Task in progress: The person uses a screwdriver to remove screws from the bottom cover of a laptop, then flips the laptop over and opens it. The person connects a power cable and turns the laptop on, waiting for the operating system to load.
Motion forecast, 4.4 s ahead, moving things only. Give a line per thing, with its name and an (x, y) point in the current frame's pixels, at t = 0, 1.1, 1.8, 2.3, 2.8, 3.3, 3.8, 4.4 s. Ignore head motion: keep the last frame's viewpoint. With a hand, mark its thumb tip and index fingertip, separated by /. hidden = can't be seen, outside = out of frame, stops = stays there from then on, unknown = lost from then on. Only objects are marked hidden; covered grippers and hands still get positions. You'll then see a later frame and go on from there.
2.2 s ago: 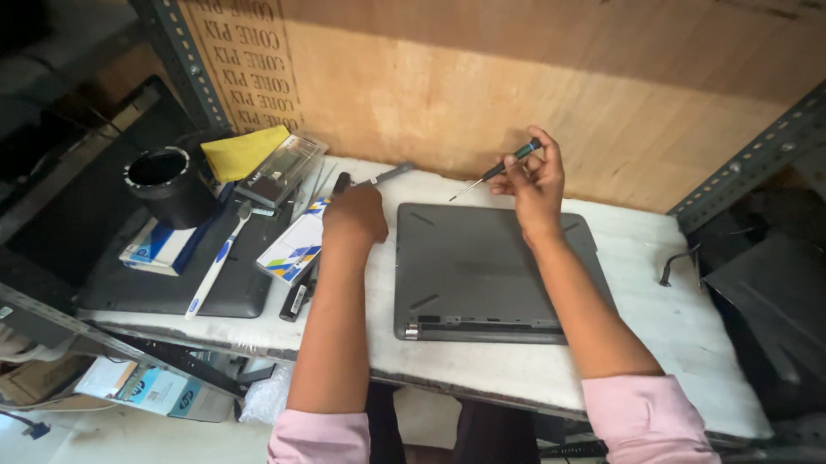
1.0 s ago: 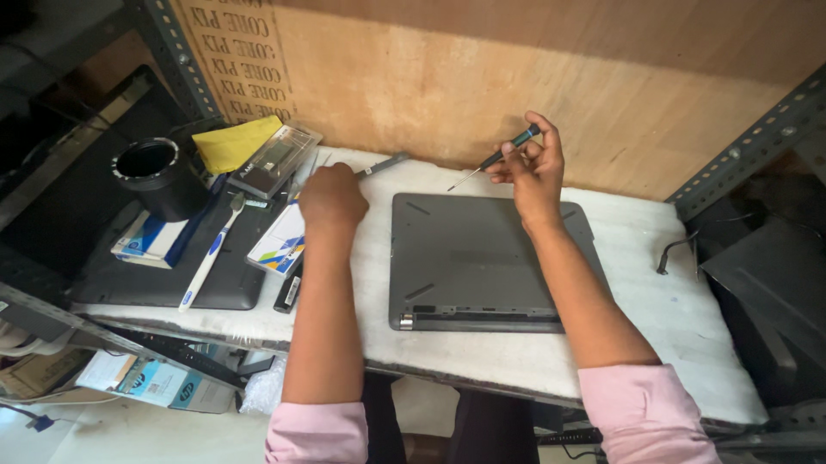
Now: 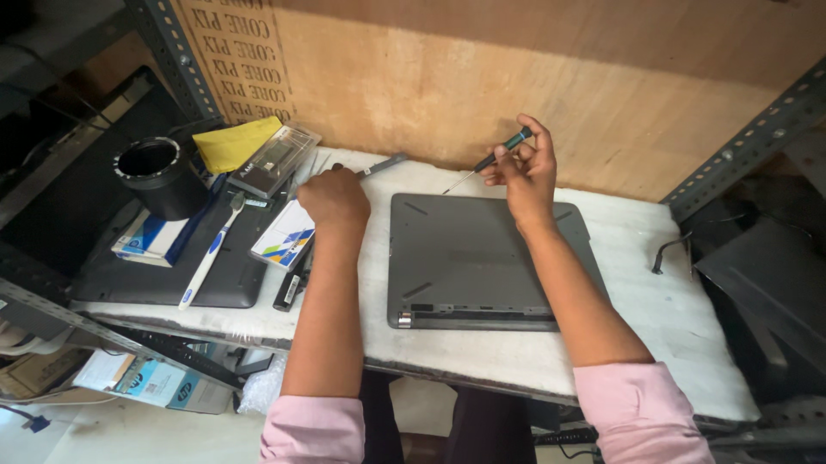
gray HP laptop: (490, 262) (490, 262) (490, 262) (490, 262) (490, 262) (491, 264) (497, 255) (503, 245)
green and black screwdriver: (492, 159) (495, 153) (491, 153) (491, 152) (494, 152) (495, 150) (519, 122) (506, 87)
left hand: (347, 190)/(347, 191) (439, 187)/(434, 174) (436, 190)/(435, 177) (437, 188)/(437, 172) (436, 179)/(439, 157) (411, 195)/(399, 190) (407, 156)/(414, 166) (416, 151)/(419, 162)
right hand: (498, 148)/(520, 118) (502, 146)/(531, 110) (498, 146)/(531, 108) (497, 146)/(530, 108) (495, 146)/(538, 106) (495, 148)/(539, 107) (519, 119)/(572, 66) (501, 90)/(541, 8)

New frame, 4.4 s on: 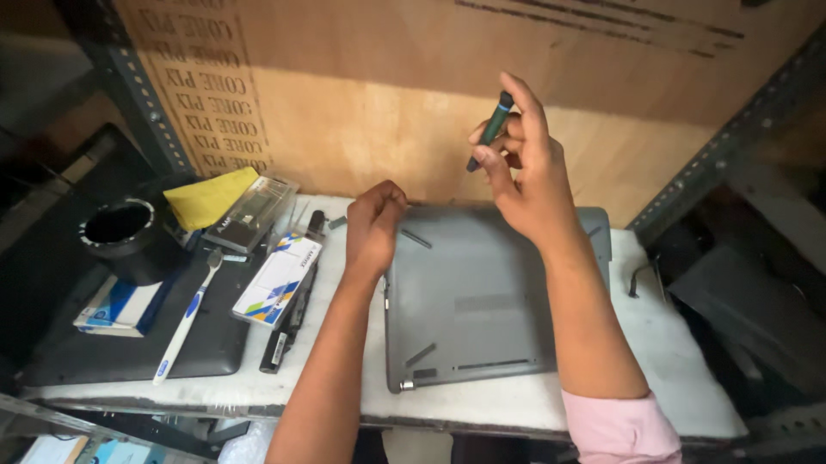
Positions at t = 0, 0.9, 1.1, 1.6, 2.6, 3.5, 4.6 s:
green and black screwdriver: (481, 146) (471, 151) (468, 155) (466, 153) (462, 161) (468, 160) (469, 166)
right hand: (477, 148)/(509, 76) (469, 159)/(490, 90) (461, 149)/(480, 89) (462, 148)/(477, 90) (464, 143)/(465, 100) (468, 141)/(478, 95) (459, 151)/(475, 101)

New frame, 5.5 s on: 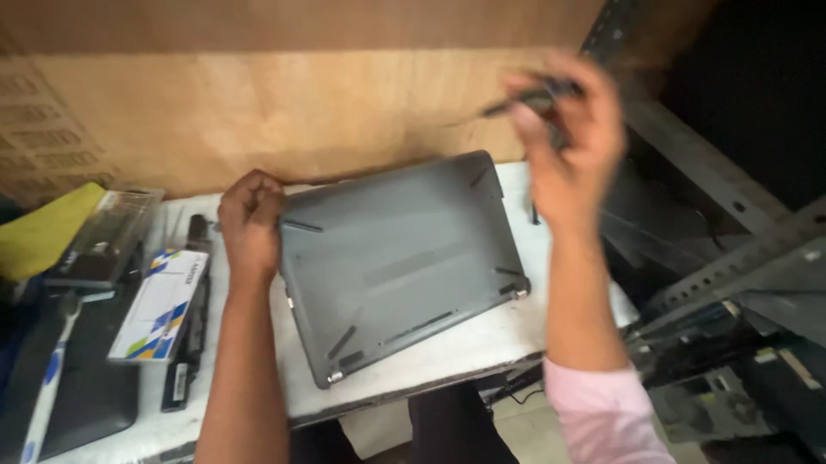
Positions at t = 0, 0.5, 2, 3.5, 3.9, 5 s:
gray HP laptop: (398, 262) (398, 265) (384, 281) (398, 293) stops
green and black screwdriver: (514, 103) (540, 257) (537, 289) stops
long black laptop battery: (194, 329) (194, 329) (194, 329) (438, 373) (464, 369) (434, 340)
white box with blue and yellow pattern: (159, 305) (159, 305) (151, 299) (87, 302) stops
left hand: (274, 199)/(279, 204) (272, 200)/(278, 205) (180, 337)/(113, 310) (389, 432)/(385, 440) (376, 409)/(378, 397) (361, 400)/(332, 388)
right hand: (518, 116)/(555, 79) (567, 303)/(539, 268) (474, 280)/(481, 257) (480, 347)/(485, 294) (519, 336)/(517, 316) (484, 342)/(493, 309)

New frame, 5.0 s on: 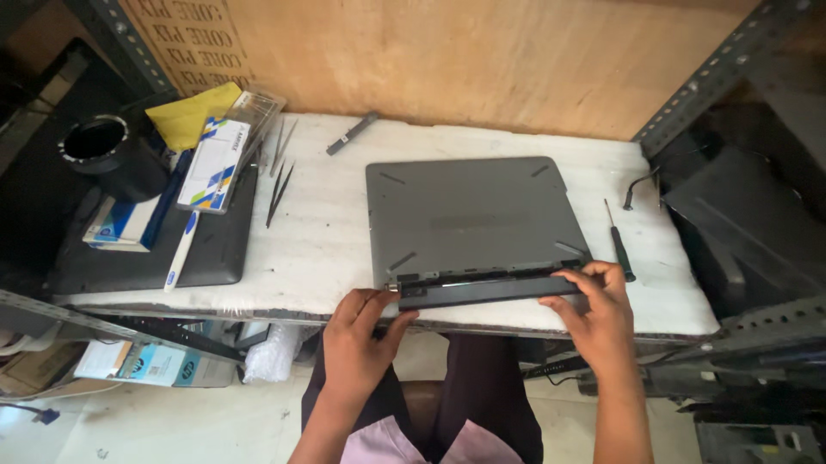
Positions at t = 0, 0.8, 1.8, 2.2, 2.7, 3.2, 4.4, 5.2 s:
gray HP laptop: (472, 224) (472, 224) (468, 226) (465, 221) (462, 230) (486, 238) (435, 220) (444, 218)
long black laptop battery: (488, 290) (488, 281) (457, 283) (459, 280) (461, 286) (439, 272) (377, 231) (374, 220)
gray plastic drive bezel strip: (352, 133) (352, 133) (352, 133) (352, 133) (352, 133) (352, 133) (292, 104) (452, 314)
left hand: (413, 312)/(392, 293) (407, 303)/(390, 304) (389, 291)/(348, 238) (387, 286)/(345, 239) (365, 283)/(341, 244) (373, 222)/(345, 207) (357, 217)/(350, 226) (440, 339)/(425, 298)
right hand: (541, 301)/(560, 273) (562, 289)/(585, 271) (539, 308)/(577, 277) (538, 304)/(575, 278) (542, 311)/(573, 283) (485, 333)/(526, 345) (309, 118)/(290, 105) (467, 323)/(458, 318)

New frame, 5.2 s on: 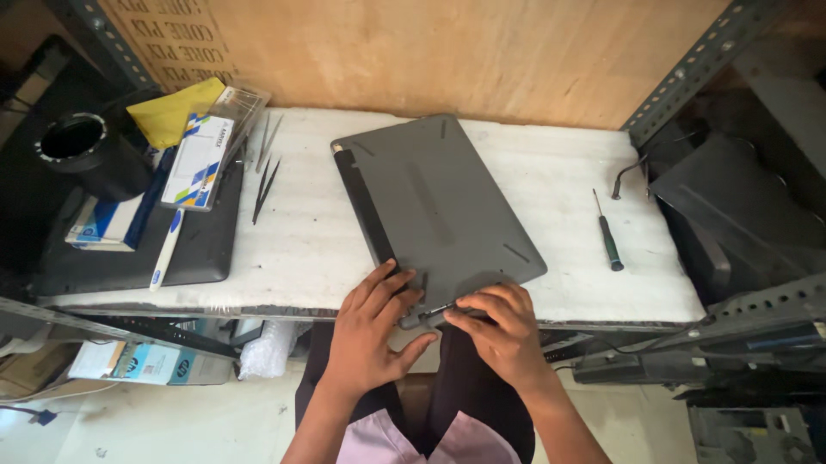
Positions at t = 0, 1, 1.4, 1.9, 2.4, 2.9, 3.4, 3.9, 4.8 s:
gray plastic drive bezel strip: (445, 309) (514, 324) (475, 306) (478, 311) (469, 311) (454, 310) (456, 312) (469, 303) (464, 302)
left hand: (434, 334)/(418, 293) (441, 334)/(419, 297) (440, 336)/(421, 296) (435, 328)/(419, 299) (437, 331)/(423, 328) (437, 337)/(422, 328) (439, 333)/(423, 326) (435, 326)/(423, 323) (436, 319)/(429, 305)
right hand: (460, 317)/(451, 313) (497, 310)/(518, 300) (477, 306)/(510, 276) (479, 313)/(503, 284) (486, 311)/(478, 299) (485, 309)/(477, 298) (481, 308)/(475, 297) (506, 298)/(504, 283) (500, 299)/(505, 282)

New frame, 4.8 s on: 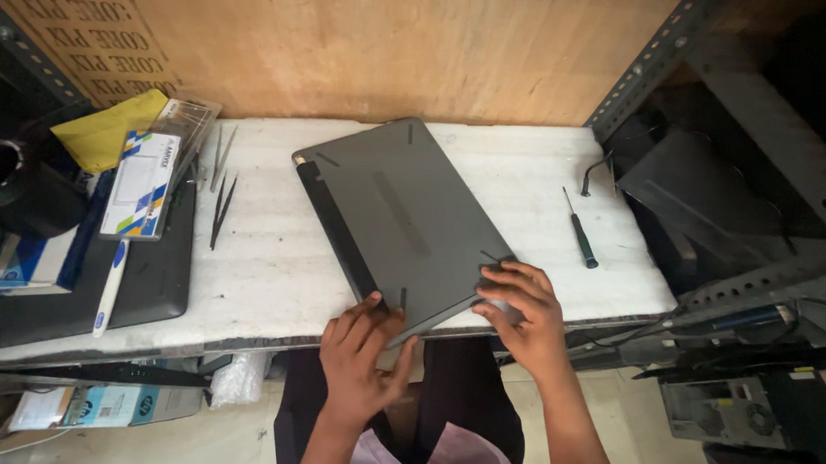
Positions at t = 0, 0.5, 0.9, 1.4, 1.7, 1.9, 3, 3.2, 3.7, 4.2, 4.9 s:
gray HP laptop: (405, 222) (403, 217) (404, 218) (405, 224) (399, 218) (397, 213) (401, 220) (400, 221) (401, 222) (394, 195) (403, 200)
gray plastic drive bezel strip: (439, 316) (440, 313) (444, 314) (437, 317) (432, 312) (432, 311) (433, 312) (432, 314) (434, 316) (439, 294) hidden
left hand: (411, 336)/(403, 323) (415, 333)/(410, 330) (416, 333)/(410, 320) (415, 330)/(376, 283) (409, 327)/(366, 277) (408, 326)/(368, 276) (401, 325)/(372, 285) (406, 324)/(371, 285) (409, 321)/(373, 287) (418, 316)/(356, 278) (404, 324)/(341, 293)
right hand: (475, 308)/(479, 290) (464, 309)/(468, 300) (462, 311)/(480, 231) (458, 311)/(481, 246) (456, 307)/(476, 246) (455, 307)/(469, 253) (458, 307)/(471, 256) (444, 310)/(472, 258) (449, 312)/(493, 229) (450, 221)/(480, 177) (515, 218)/(487, 197)

